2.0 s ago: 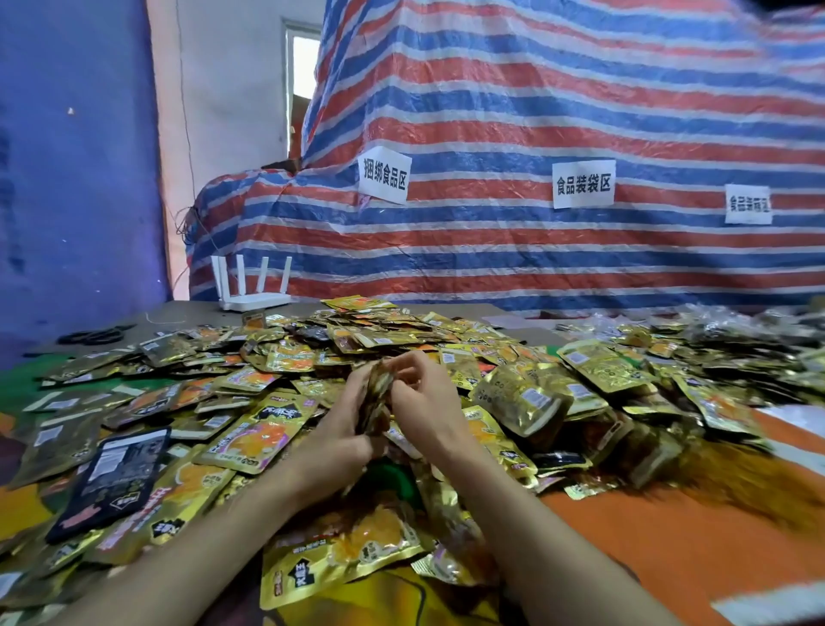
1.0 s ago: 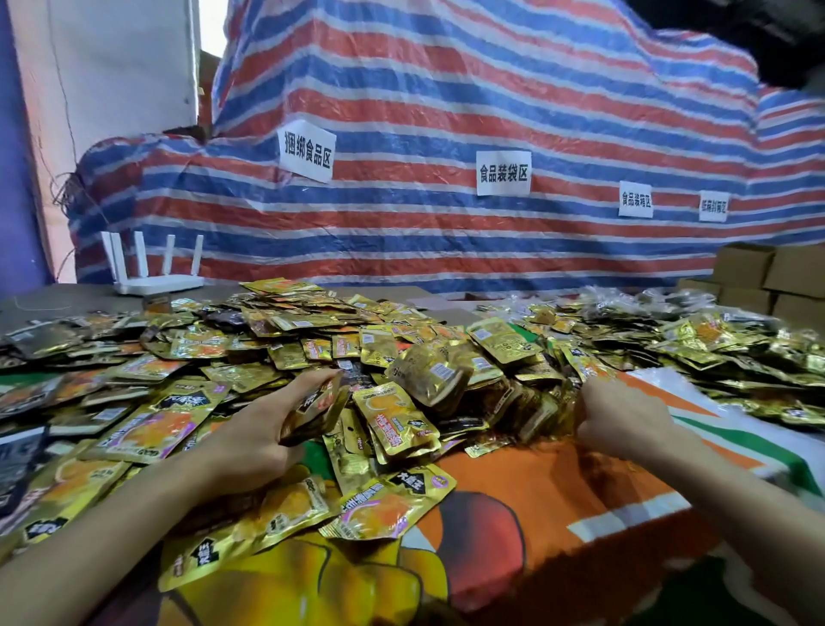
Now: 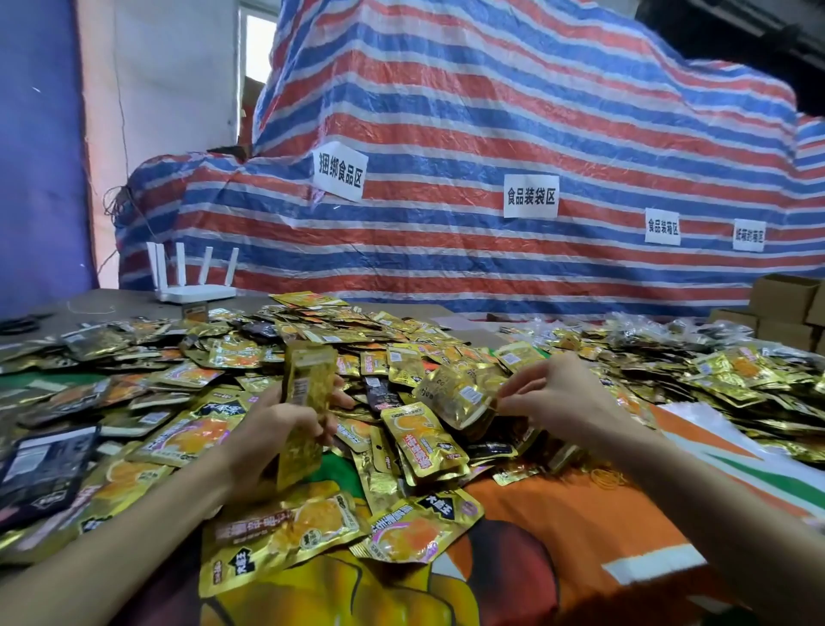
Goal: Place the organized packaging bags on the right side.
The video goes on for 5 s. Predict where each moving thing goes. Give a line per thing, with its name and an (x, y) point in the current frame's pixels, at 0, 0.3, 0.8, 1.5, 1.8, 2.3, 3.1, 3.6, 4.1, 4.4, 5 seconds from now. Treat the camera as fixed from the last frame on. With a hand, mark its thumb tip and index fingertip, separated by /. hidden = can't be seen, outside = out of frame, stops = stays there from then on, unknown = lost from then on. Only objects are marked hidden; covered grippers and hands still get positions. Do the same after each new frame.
stack of gold snack packets with barcode: (305, 407) (280, 395) (282, 393) (278, 390) (258, 400) (224, 384) (258, 381) (340, 379) (382, 407) (389, 409) (389, 409)
left hand: (324, 431)/(347, 391) (311, 411)/(336, 381) (314, 397)/(309, 391) (310, 402)/(311, 396) (297, 379)/(305, 381) (258, 348)/(269, 359) (290, 354)/(320, 357) (296, 352)/(308, 370) (253, 394)/(246, 371) (260, 429)/(222, 397) (247, 401)/(263, 392)
right hand: (490, 403)/(490, 404) (345, 383)/(348, 382) (307, 398)/(316, 399) (338, 383)/(324, 362) (323, 395)/(318, 367) (276, 423)/(301, 389) (267, 415)/(291, 360) (373, 360)/(384, 351) (426, 388)/(439, 372) (330, 407)/(331, 373) (325, 388)/(318, 369)

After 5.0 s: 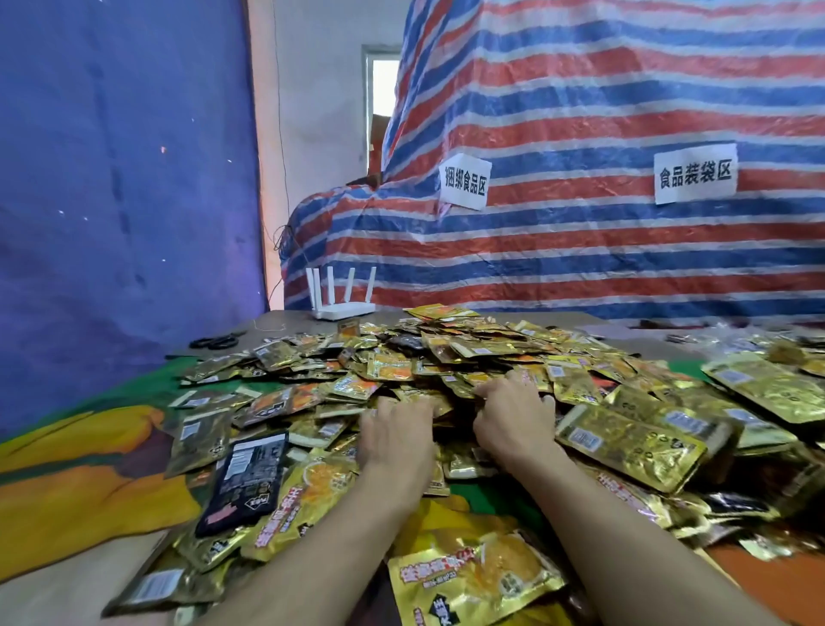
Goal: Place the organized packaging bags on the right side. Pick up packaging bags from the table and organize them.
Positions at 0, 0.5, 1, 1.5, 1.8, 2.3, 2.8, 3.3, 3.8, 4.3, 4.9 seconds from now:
stack of gold and orange snack packets: (487, 385) (471, 356) (485, 348) (501, 370) (470, 396) (465, 416) (445, 409) (451, 431) (490, 414) (502, 423) (499, 421)
small bunch of gold snack packets: hidden (436, 400) (432, 387) (398, 383) (413, 371) hidden hidden hidden hidden hidden hidden
left hand: (411, 415)/(424, 406) (411, 396)/(424, 379) (391, 363)/(395, 366) (353, 385)/(347, 363) (420, 406)/(386, 361) (467, 394)/(446, 389) (426, 348)/(441, 372) (475, 418)/(478, 411) (504, 450)/(523, 379) (517, 454)/(543, 387) (513, 452)/(549, 393)
right hand: (486, 405)/(475, 384) (491, 348)/(493, 365) (496, 322)/(498, 343) (517, 320)/(538, 341) (496, 342)/(498, 366) (473, 336)/(471, 364) (454, 349)/(445, 366) (467, 385)/(439, 354) (587, 380)/(592, 393) outside outside

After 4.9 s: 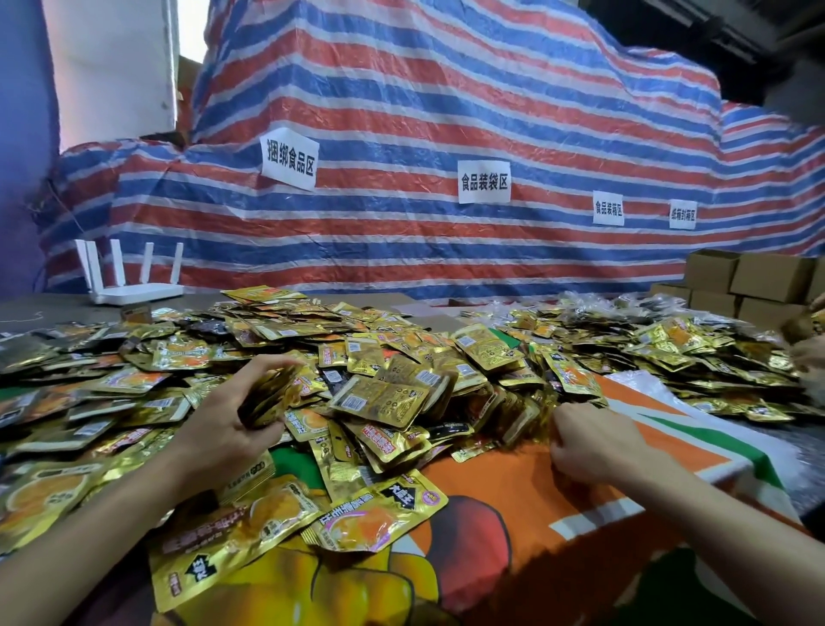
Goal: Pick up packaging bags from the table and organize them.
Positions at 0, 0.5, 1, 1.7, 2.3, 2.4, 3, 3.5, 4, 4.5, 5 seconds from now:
stack of gold and orange snack packets: (269, 395) (274, 391) (274, 391) (232, 417) (209, 427) (216, 427) (223, 420) (196, 421) (205, 422) (202, 398) (188, 364)
left hand: (288, 421)/(308, 366) (289, 417)/(304, 361) (292, 416)/(303, 359) (267, 400)/(276, 385) (253, 410)/(278, 396) (257, 412)/(280, 394) (254, 406)/(275, 397) (236, 406)/(267, 387) (244, 396)/(277, 382) (223, 364)/(242, 359) (200, 330)/(215, 334)
right hand: (556, 430)/(561, 434) (563, 418)/(569, 427) (533, 441)/(538, 439) (275, 363)/(273, 372) (290, 361)/(276, 356) (287, 361)/(276, 352) (278, 379)/(290, 368) (280, 382)/(262, 387) (318, 355)/(310, 350) (274, 378)/(278, 338) (179, 422)/(213, 360)

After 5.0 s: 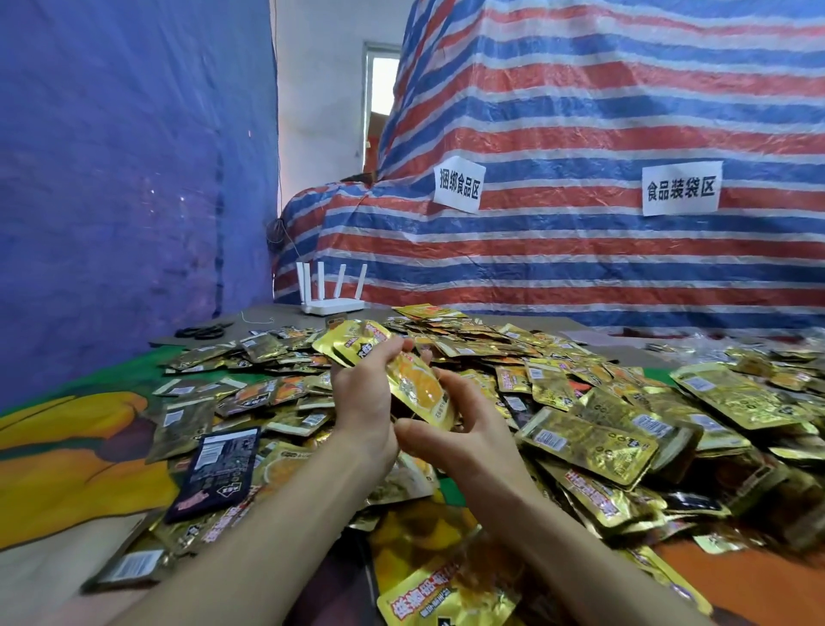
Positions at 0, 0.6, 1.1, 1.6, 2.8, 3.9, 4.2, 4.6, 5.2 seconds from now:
stack of gold and orange snack packets: (397, 374) (424, 388) (484, 396) (652, 396) (658, 399) stops
stack of gold snack packets with black logo: hidden hidden hidden hidden (414, 399) (460, 373) (440, 407) (454, 404) (451, 414)
gold foil snack packets: hidden hidden hidden hidden hidden (391, 395) (380, 428) (393, 474) (401, 462)
left hand: (408, 342)/(419, 347) (420, 349)/(445, 335) (458, 355)/(468, 368) (391, 349)/(402, 367) (395, 441)/(399, 444) (377, 348)/(373, 368) (391, 369)/(389, 376) (390, 425)/(364, 428) (430, 434)/(400, 433)
right hand: (395, 432)/(420, 372) (449, 388)/(446, 375) (485, 381)/(498, 356) (663, 388)/(693, 406) (423, 418)/(421, 406) (473, 344)/(464, 366) (444, 372)/(444, 397) (469, 386)/(468, 394) (456, 392)/(450, 401)

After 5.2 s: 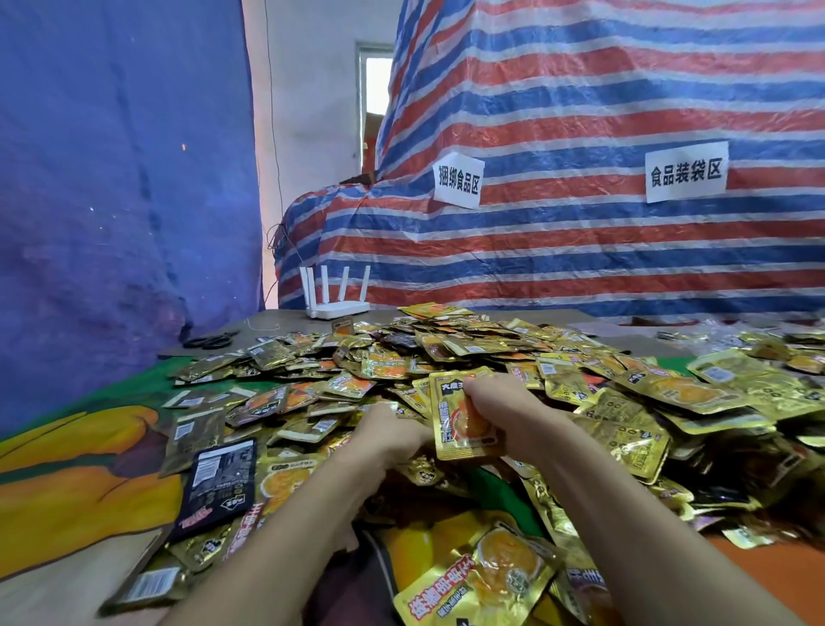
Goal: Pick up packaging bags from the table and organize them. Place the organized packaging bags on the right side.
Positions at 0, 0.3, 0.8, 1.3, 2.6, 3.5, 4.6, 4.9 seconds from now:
stack of gold snack packets with black logo: (464, 414) (476, 370) (425, 379) (437, 381) (487, 419) (471, 425) (449, 428) (425, 421)
gold foil snack packets: (415, 465) (406, 404) hidden hidden hidden hidden hidden hidden
left hand: (444, 435)/(413, 435) (406, 380)/(385, 384) (444, 379)/(418, 369) (457, 419)/(450, 381) (501, 457)/(534, 403) (497, 462)/(520, 404) (471, 459)/(496, 439) (447, 426)/(479, 388)
right hand: (468, 392)/(462, 401) (491, 338)/(477, 369) (443, 367)/(429, 372) (445, 334)/(424, 365) outside outside (483, 429)/(484, 441) (503, 414)/(504, 427)

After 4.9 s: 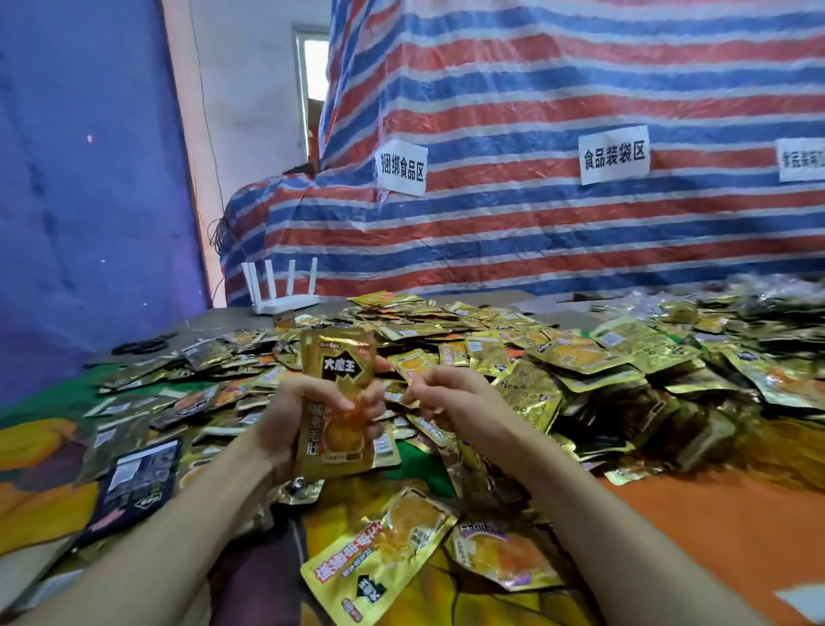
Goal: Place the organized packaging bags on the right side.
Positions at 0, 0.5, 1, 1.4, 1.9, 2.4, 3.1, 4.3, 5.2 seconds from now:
stack of gold snack packets with black logo: (336, 403) (343, 417) (330, 374) (347, 366) (361, 385) (365, 395) (526, 364) (517, 377) (517, 377)
yellow-gold snack packets: hidden hidden hidden hidden hidden hidden hidden (302, 356) (319, 381)
left hand: (355, 406)/(390, 368) (371, 420)/(387, 404) (343, 351)/(358, 351) (365, 348)/(402, 343) (380, 362)/(410, 366) (388, 369)/(406, 360) (302, 378)/(304, 353) (283, 350)/(281, 347) (280, 355)/(300, 352)
right hand: (414, 390)/(414, 402) (427, 363)/(402, 331) (352, 424)/(370, 357) (345, 420)/(367, 351) (350, 409)/(386, 338) (380, 391)/(372, 376) (509, 365)/(528, 361) (421, 340)/(420, 344) (412, 364)/(394, 375)

